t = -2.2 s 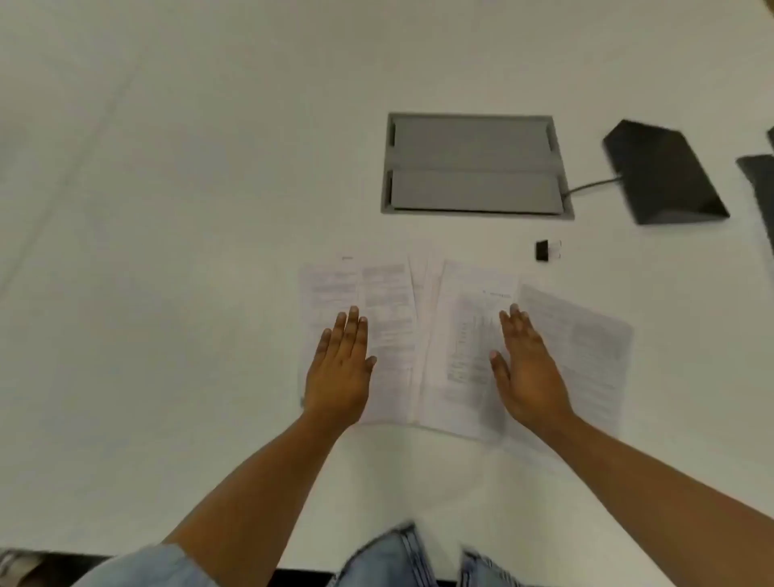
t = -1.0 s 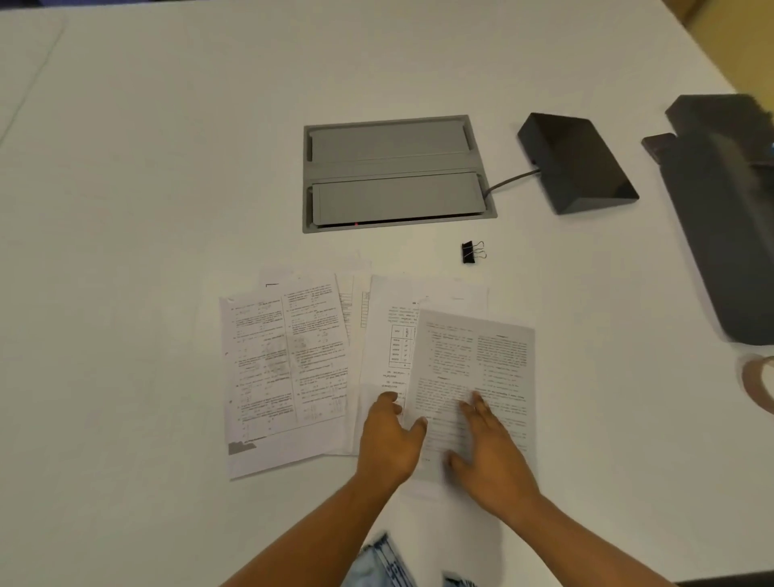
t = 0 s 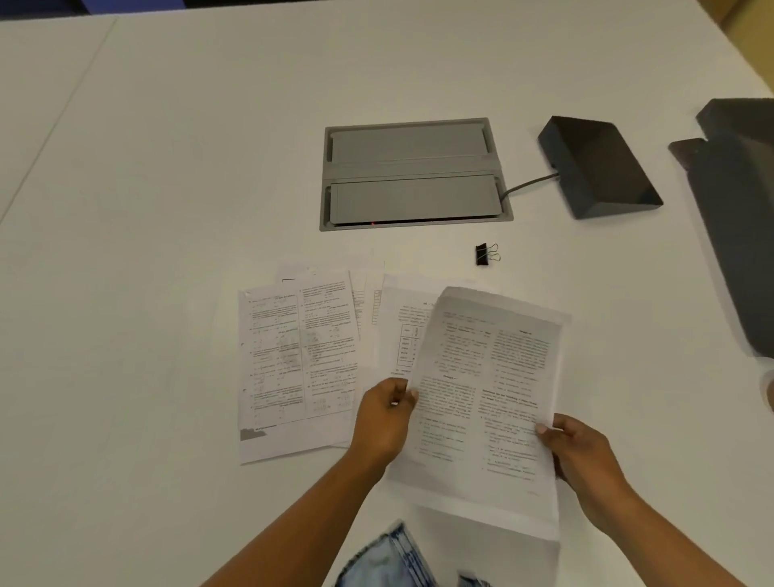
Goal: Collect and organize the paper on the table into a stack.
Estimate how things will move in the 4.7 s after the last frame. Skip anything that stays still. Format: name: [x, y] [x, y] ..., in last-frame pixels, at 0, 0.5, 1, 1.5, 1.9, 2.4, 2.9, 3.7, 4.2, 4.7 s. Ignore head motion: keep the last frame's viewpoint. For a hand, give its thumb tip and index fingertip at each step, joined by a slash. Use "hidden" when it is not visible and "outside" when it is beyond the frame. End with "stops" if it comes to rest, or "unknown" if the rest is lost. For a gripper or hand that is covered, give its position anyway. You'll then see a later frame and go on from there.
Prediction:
grey two-column text sheet: [484, 405] [511, 412] [509, 415] [508, 406] [491, 412] [477, 406] [496, 378] [498, 410] [481, 403] [378, 377]
white text sheet with small table: [405, 329] [411, 341] [416, 349] [404, 353] [401, 395] hidden hidden hidden hidden hidden
white two-column question sheet: [299, 363] [299, 363] [299, 363] [299, 363] [299, 363] [299, 363] [299, 363] [304, 362] [301, 360] [287, 341]
left hand: [412, 385]/[418, 388] [412, 406]/[370, 384] [389, 401]/[386, 421] [362, 411]/[365, 407] [375, 431]/[369, 416] [386, 408]/[400, 414] [367, 407]/[384, 411] [283, 409]/[225, 411] [245, 403]/[255, 398] [281, 435]/[308, 433]
right hand: [538, 425]/[530, 423] [564, 439]/[553, 431] [567, 441]/[556, 432] [566, 430]/[555, 421] [551, 433]/[540, 426] [526, 430]/[519, 414] [541, 402]/[534, 384] [528, 418]/[531, 405] [515, 413]/[513, 403] [433, 383]/[433, 357]

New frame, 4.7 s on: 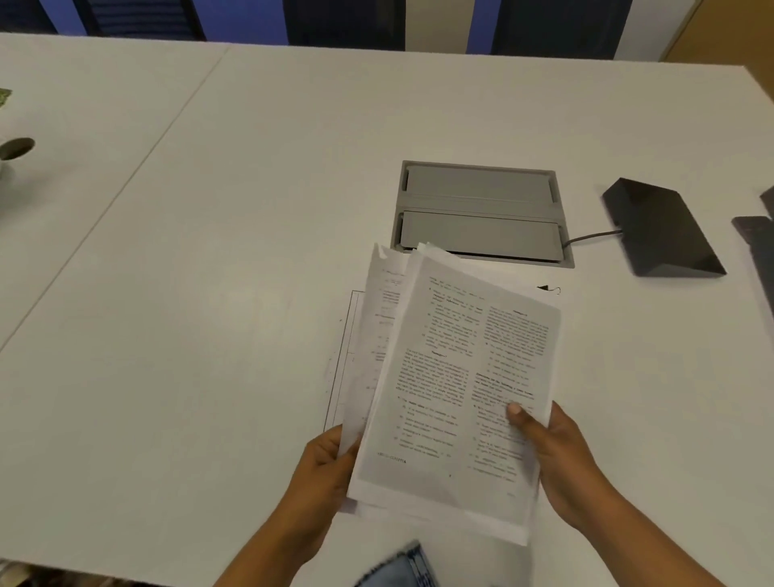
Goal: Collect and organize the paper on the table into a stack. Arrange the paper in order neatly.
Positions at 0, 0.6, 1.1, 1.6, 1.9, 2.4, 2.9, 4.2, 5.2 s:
grey two-column text sheet: [463, 390] [447, 414] [363, 401] [352, 404] [349, 401] [330, 385] [358, 388] hidden hidden
single-column exam sheet: hidden hidden [507, 402] [508, 402] [503, 400] [553, 387] [505, 363] [468, 377] [482, 361]
left hand: [371, 428]/[390, 431] [384, 408]/[394, 401] [300, 412]/[310, 406] [298, 416]/[305, 410] [294, 413]/[300, 406] [278, 402]/[283, 398] [338, 409]/[343, 400] [417, 383]/[415, 358] [433, 344]/[430, 327]
right hand: [510, 405]/[507, 382] [500, 414]/[490, 396] [517, 437]/[576, 437] [527, 444]/[570, 436] [523, 439]/[541, 438] [571, 420]/[585, 404] [532, 426]/[520, 389] [487, 444]/[499, 381] [526, 407]/[520, 393]

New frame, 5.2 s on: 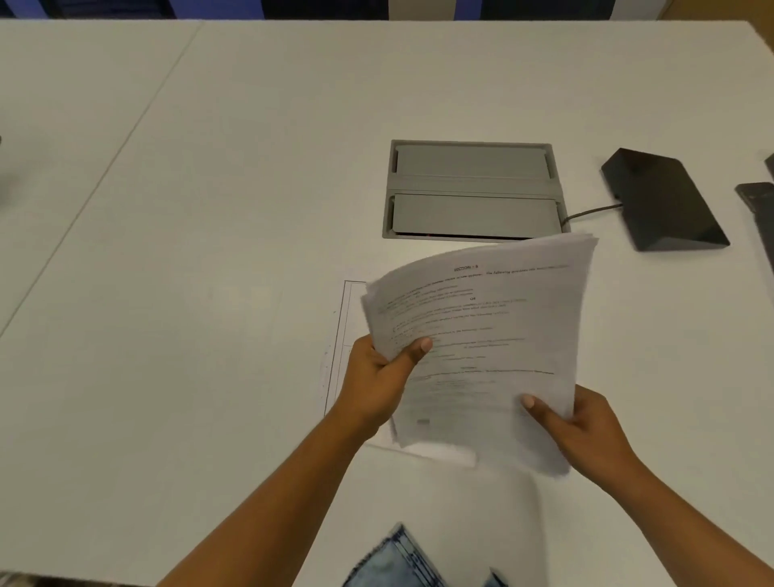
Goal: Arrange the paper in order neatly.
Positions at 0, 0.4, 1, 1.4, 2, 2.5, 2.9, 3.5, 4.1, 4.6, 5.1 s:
single-column exam sheet: [481, 351] [537, 391] [547, 405] [552, 408] [555, 400] [546, 398] [548, 403] [509, 420] [513, 426] stops
sheet with long printed table: hidden [410, 360] [418, 364] [420, 366] [424, 367] [424, 371] [429, 376] [424, 387] [432, 392] [429, 397] [414, 393]
sheet with eye diagrams: hidden hidden hidden hidden hidden [382, 326] [379, 338] [381, 347] [390, 351] [386, 357] [371, 346]
left hand: [429, 337]/[426, 319] [402, 408]/[352, 381] [401, 410]/[350, 388] [401, 407]/[355, 384] [381, 390]/[376, 391] [374, 392]/[379, 398] [388, 388]/[381, 383] [386, 402]/[367, 375] [405, 402]/[391, 365] [417, 402]/[426, 413] [399, 396]/[380, 416]
right hand: [528, 398]/[522, 383] [573, 434]/[575, 426] [581, 453]/[588, 447] [584, 453]/[591, 444] [591, 442]/[598, 439] [583, 442]/[587, 438] [589, 441]/[592, 432] [546, 455]/[549, 444] stops

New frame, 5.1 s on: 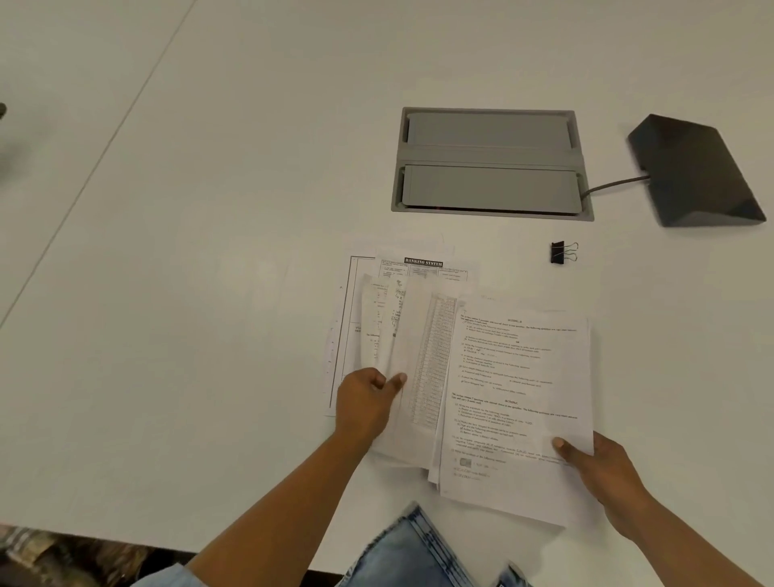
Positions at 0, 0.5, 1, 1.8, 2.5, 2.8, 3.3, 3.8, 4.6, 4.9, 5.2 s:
sheet with long printed table: [421, 369] [414, 372] [451, 449] [451, 449] [451, 449] [451, 449] [451, 449] [451, 449] [423, 330] stops
sheet with eye diagrams: [377, 321] [372, 317] [298, 308] [465, 367] [487, 349] [514, 326] [516, 372] [531, 386] [569, 380] [570, 383] [575, 386]
left hand: [405, 372]/[385, 392] [348, 373]/[359, 358] [230, 337]/[236, 331] [359, 355]/[390, 372] [418, 370]/[420, 343] [459, 344]/[444, 307] [458, 360]/[454, 340] [414, 339]/[414, 337] [391, 385]/[378, 383] [402, 385]/[350, 375] [410, 391]/[355, 371]
right hand: [554, 438]/[556, 427] [553, 438]/[555, 428] [555, 438]/[556, 429] [515, 408]/[501, 415] [540, 383]/[536, 350] [551, 357]/[547, 326] [538, 396]/[540, 367] [586, 416]/[575, 407] [605, 432]/[600, 415] [605, 432]/[601, 413] [609, 436]/[605, 421]

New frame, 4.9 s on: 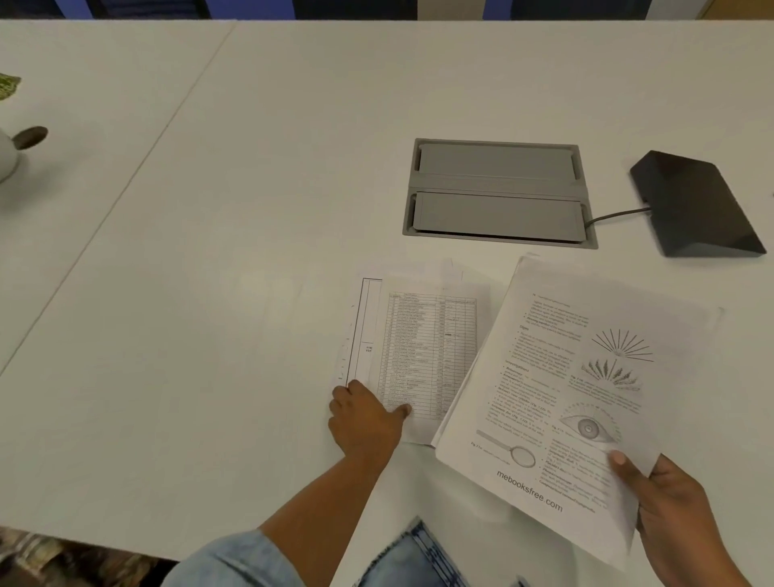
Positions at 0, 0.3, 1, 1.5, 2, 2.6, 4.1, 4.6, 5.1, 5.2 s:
sheet with long printed table: [426, 351] [431, 352] [421, 353] [441, 352] [412, 346] [382, 333] [509, 346] [528, 366] [512, 371] [519, 373]
sheet with eye diagrams: [574, 405] [579, 409] [566, 403] [574, 405] [595, 400] [583, 418] hidden hidden hidden hidden
form sheet with line border: [365, 333] [365, 333] [362, 331] [391, 322] [340, 325] [313, 306] [428, 295] hidden hidden hidden
left hand: [410, 404]/[360, 392] [417, 409]/[365, 388] [408, 413]/[362, 396] [389, 397]/[382, 385] [357, 386]/[347, 394] [323, 381]/[325, 371] [457, 363]/[445, 324] [483, 343]/[479, 320] [457, 379]/[456, 362] [461, 384]/[461, 365]
right hand: [609, 456]/[605, 437] [614, 460]/[609, 445] [598, 455]/[596, 444] [607, 460]/[604, 442] [638, 453]/[635, 435] [631, 463]/[628, 451] [540, 377]/[538, 346] [551, 368]/[559, 330] [547, 407]/[544, 394] [554, 411]/[549, 410]

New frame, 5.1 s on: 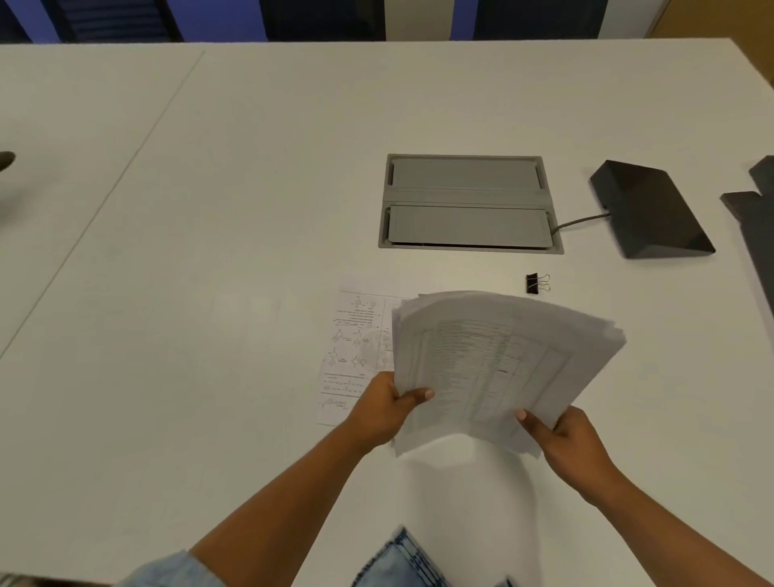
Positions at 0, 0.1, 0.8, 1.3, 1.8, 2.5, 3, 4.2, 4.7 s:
sheet with long printed table: [484, 375] [491, 377] [555, 403] [565, 407] [577, 413] [568, 405] hidden hidden hidden
sheet with chemistry diagrams: [359, 349] [359, 349] [380, 351] [404, 339] [409, 342] [353, 330] [454, 310] [491, 297] [466, 334]
left hand: [432, 386]/[432, 369] [436, 390]/[436, 372] [373, 397]/[321, 381] [361, 362]/[355, 369] [390, 372]/[351, 365] [326, 349]/[332, 355] [379, 332]/[391, 328] [428, 335]/[408, 306] [417, 295]/[419, 288]
right hand: [519, 408]/[516, 395] [525, 411]/[521, 411] [580, 449]/[585, 449] [584, 457]/[594, 459] [595, 464]/[607, 473] [596, 447]/[600, 438] [526, 415]/[529, 418] [509, 347]/[516, 316] [500, 325]/[514, 290]

